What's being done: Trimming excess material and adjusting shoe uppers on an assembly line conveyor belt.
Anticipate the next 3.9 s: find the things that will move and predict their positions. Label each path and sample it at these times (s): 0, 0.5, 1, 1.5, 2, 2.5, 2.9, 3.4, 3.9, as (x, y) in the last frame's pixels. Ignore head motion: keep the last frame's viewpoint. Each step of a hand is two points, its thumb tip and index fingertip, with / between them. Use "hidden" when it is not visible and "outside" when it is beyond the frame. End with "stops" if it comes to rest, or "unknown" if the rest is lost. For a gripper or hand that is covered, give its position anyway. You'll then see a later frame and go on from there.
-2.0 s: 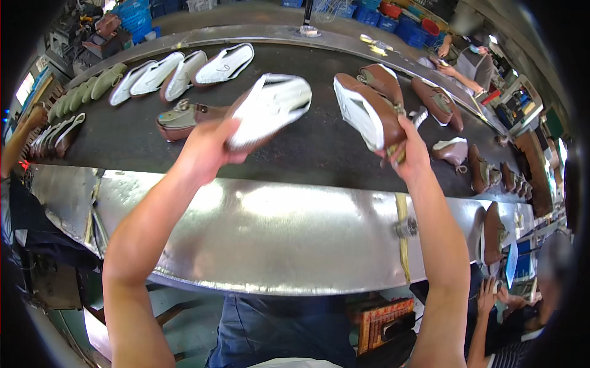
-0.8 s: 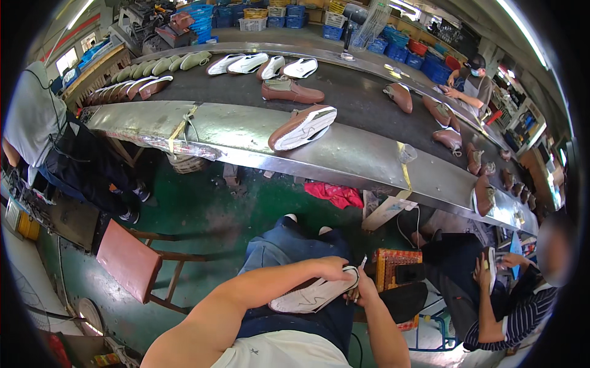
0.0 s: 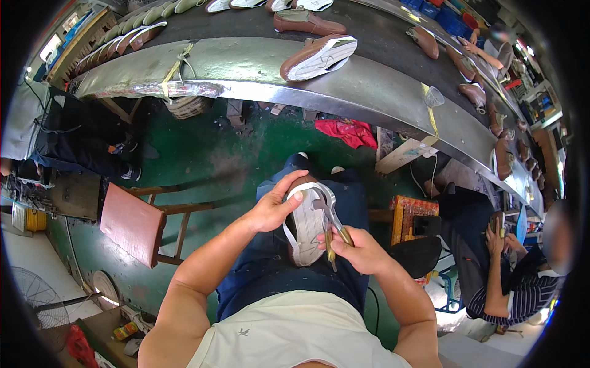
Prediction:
brown leather shoe on a last: (308, 221) (312, 216) (332, 222) (332, 222) (340, 200) (345, 242) (340, 249) (343, 240) (342, 220)
metal lasting pliers: (330, 224) (333, 203) (383, 179) (373, 220) (365, 255) (364, 256) stops
left hand: (301, 195)/(304, 172) (308, 187)/(313, 168) (336, 195)/(336, 186) (344, 202)/(346, 197) (343, 183)/(333, 155) (341, 271)/(352, 219) (336, 226)/(352, 233) (342, 208)/(354, 221) (324, 229)/(338, 193)
right hand: (331, 243)/(323, 237) (332, 212)/(335, 204) (367, 190)/(364, 186) (362, 225)/(355, 226) (366, 267)/(371, 259) (357, 233)/(337, 235) (354, 246)/(336, 248) (349, 263)/(363, 224) (345, 242)/(360, 202)

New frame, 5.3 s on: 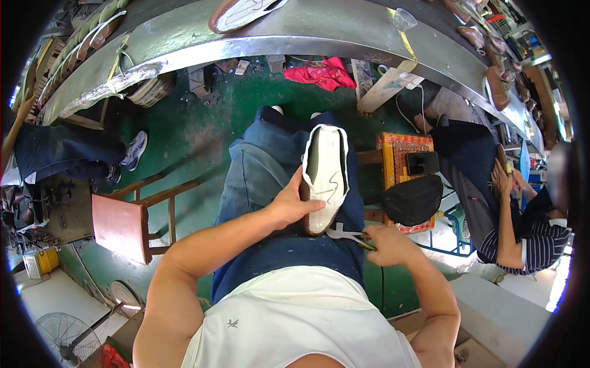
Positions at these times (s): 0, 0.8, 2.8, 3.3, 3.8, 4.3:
brown leather shoe on a last: (324, 178) (323, 180) (322, 177) (325, 177) (325, 159) (322, 181)
metal lasting pliers: (350, 236) (331, 199) (341, 177) (324, 211) (362, 193) (350, 197)
left hand: (319, 201)/(312, 169) (308, 209)/(298, 174) (305, 195)/(293, 175) (308, 219)/(295, 173) (301, 190)/(302, 144) (319, 180)/(315, 168)
right hand: (369, 255)/(363, 236) (356, 207)/(350, 189) (345, 190)/(346, 194) (331, 216)/(335, 212) (364, 204)/(354, 206) (352, 222)/(353, 214)

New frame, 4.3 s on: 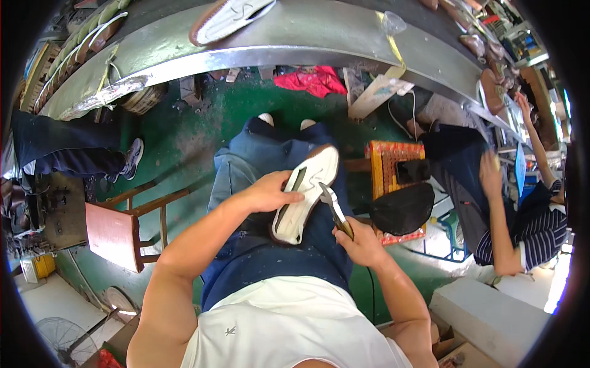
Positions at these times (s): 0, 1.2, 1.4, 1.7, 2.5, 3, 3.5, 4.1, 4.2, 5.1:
metal lasting pliers: (335, 209) (323, 196) (324, 193) (318, 192) (347, 177) (326, 168) (324, 170) (330, 204) (321, 222) (315, 238)
left hand: (302, 193)/(299, 180) (302, 184)/(298, 164) (303, 183)/(296, 163) (300, 187)/(293, 159) (303, 186)/(315, 169) (302, 191)/(305, 165) (304, 188)/(294, 163) (305, 192)/(300, 164) (306, 191)/(304, 163) (294, 220)/(287, 188)
right hand: (337, 234)/(338, 226) (329, 212)/(335, 211) (324, 211)/(326, 214) (313, 206)/(311, 214) (347, 185)/(340, 193) (331, 176)/(337, 191) (330, 180)/(336, 195) (335, 220)/(340, 230) (329, 234)/(335, 234) (326, 251)/(334, 246)

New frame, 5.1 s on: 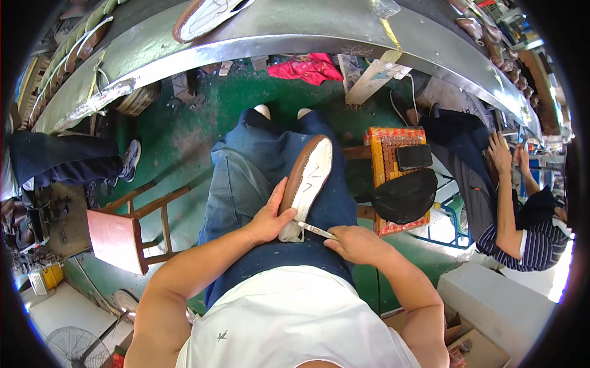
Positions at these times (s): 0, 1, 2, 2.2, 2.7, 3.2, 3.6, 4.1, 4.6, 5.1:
brown leather shoe on a last: (305, 187) (272, 160) (278, 165) (277, 167) (265, 144) (315, 97) outside outside stops
brown leather shoe on a last: (212, 16) (212, 16) (212, 16) (212, 16) (212, 16) (212, 16) (212, 16) (212, 16) (215, 11) (289, 201)
metal lasting pliers: (316, 230) (319, 215) (328, 216) (328, 216) (328, 216) (328, 216) (328, 216) (328, 216) (328, 216) (335, 215)
left hand: (294, 212)/(285, 180) (238, 136)/(286, 136) (256, 140)/(289, 142) (253, 139)/(291, 143) (229, 125)/(284, 120) (267, 128)/(271, 101) (248, 156)/(254, 150) (194, 74)/(179, 58) (201, 48)/(187, 51) (290, 218)/(275, 177)
right hand: (328, 243)/(336, 237) (324, 228)/(330, 210) (280, 206)/(302, 168) (282, 211)/(301, 172) (275, 228)/(296, 164) (363, 143)/(324, 122) outside outside (324, 155)/(333, 126) (342, 239)/(351, 220)

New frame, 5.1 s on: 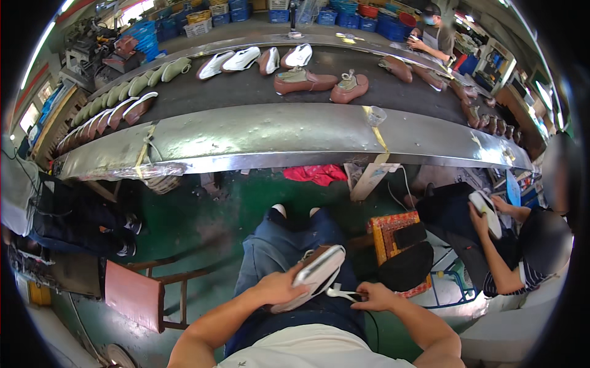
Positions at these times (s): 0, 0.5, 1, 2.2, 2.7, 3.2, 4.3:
brown leather shoe on a last: (309, 278) (308, 267) (278, 269) (287, 267) (282, 268) (280, 269) (272, 292)
metal lasting pliers: (346, 294) (378, 274) (313, 269) (309, 259) (299, 244) (296, 255) (339, 329)
left hand: (310, 291)/(296, 262) (332, 242)/(327, 229) (276, 250)/(272, 226) (278, 242)/(278, 224) (271, 240)/(268, 226) (270, 244)/(268, 227) (285, 321)/(288, 313)
right hand: (353, 309)/(359, 295) (382, 281)/(371, 283) (313, 292)/(308, 284) (305, 273)/(298, 272) (299, 260)/(304, 260) (303, 270)/(307, 263) (293, 314)/(299, 301)

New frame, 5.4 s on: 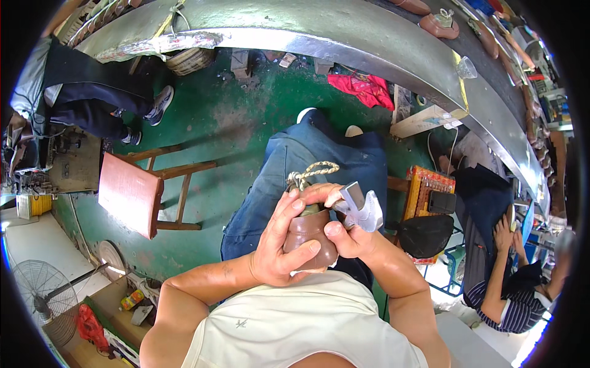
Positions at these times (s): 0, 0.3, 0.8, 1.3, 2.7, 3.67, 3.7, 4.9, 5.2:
brown leather shoe on a last: (308, 230) (315, 204) (337, 168) (360, 195) (350, 205) (355, 202) (355, 201) (350, 203) (356, 201)
metal lasting pliers: (357, 208) (348, 181) (393, 127) (423, 171) (359, 222) (380, 218) (385, 216) (349, 221) (349, 227)
left hand: (321, 264)/(319, 243) (321, 237)/(323, 200) (319, 200)/(310, 151) (366, 194)/(364, 180) (336, 192)/(339, 192) (344, 212)/(359, 195) (345, 212)/(360, 195) (326, 219)/(329, 190) (326, 231)/(333, 189)
right hand: (321, 226)/(323, 199) (321, 246)/(330, 176) (350, 183)/(371, 136) (391, 181)/(393, 168) (368, 242)/(372, 234) (380, 235)/(383, 231) (384, 232)/(386, 229) (350, 236)/(356, 230) (350, 239)/(355, 232)

